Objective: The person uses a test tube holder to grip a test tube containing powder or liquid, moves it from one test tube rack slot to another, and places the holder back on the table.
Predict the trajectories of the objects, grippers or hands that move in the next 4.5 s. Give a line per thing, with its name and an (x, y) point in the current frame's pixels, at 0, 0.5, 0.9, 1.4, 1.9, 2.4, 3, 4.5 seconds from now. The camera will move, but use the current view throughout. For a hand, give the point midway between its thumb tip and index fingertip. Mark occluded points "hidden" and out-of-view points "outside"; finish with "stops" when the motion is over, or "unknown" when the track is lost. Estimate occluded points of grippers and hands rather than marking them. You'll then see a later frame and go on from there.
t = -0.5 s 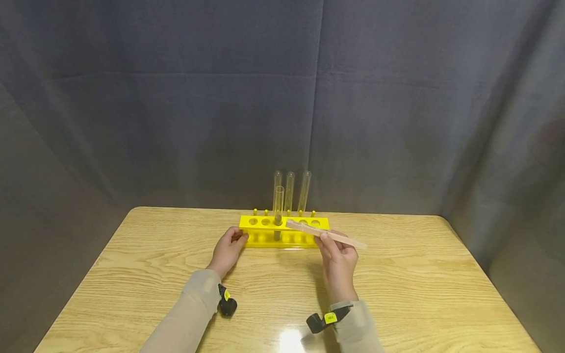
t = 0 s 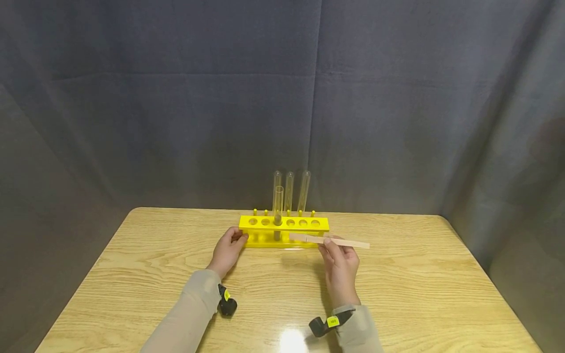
wooden test tube holder: (328, 241) (330, 246) (331, 248) (329, 252) (328, 252) (326, 252) (323, 254) hidden
right hand: (326, 234) (328, 240) (328, 241) (326, 244) (326, 244) (324, 245) (322, 247) unknown

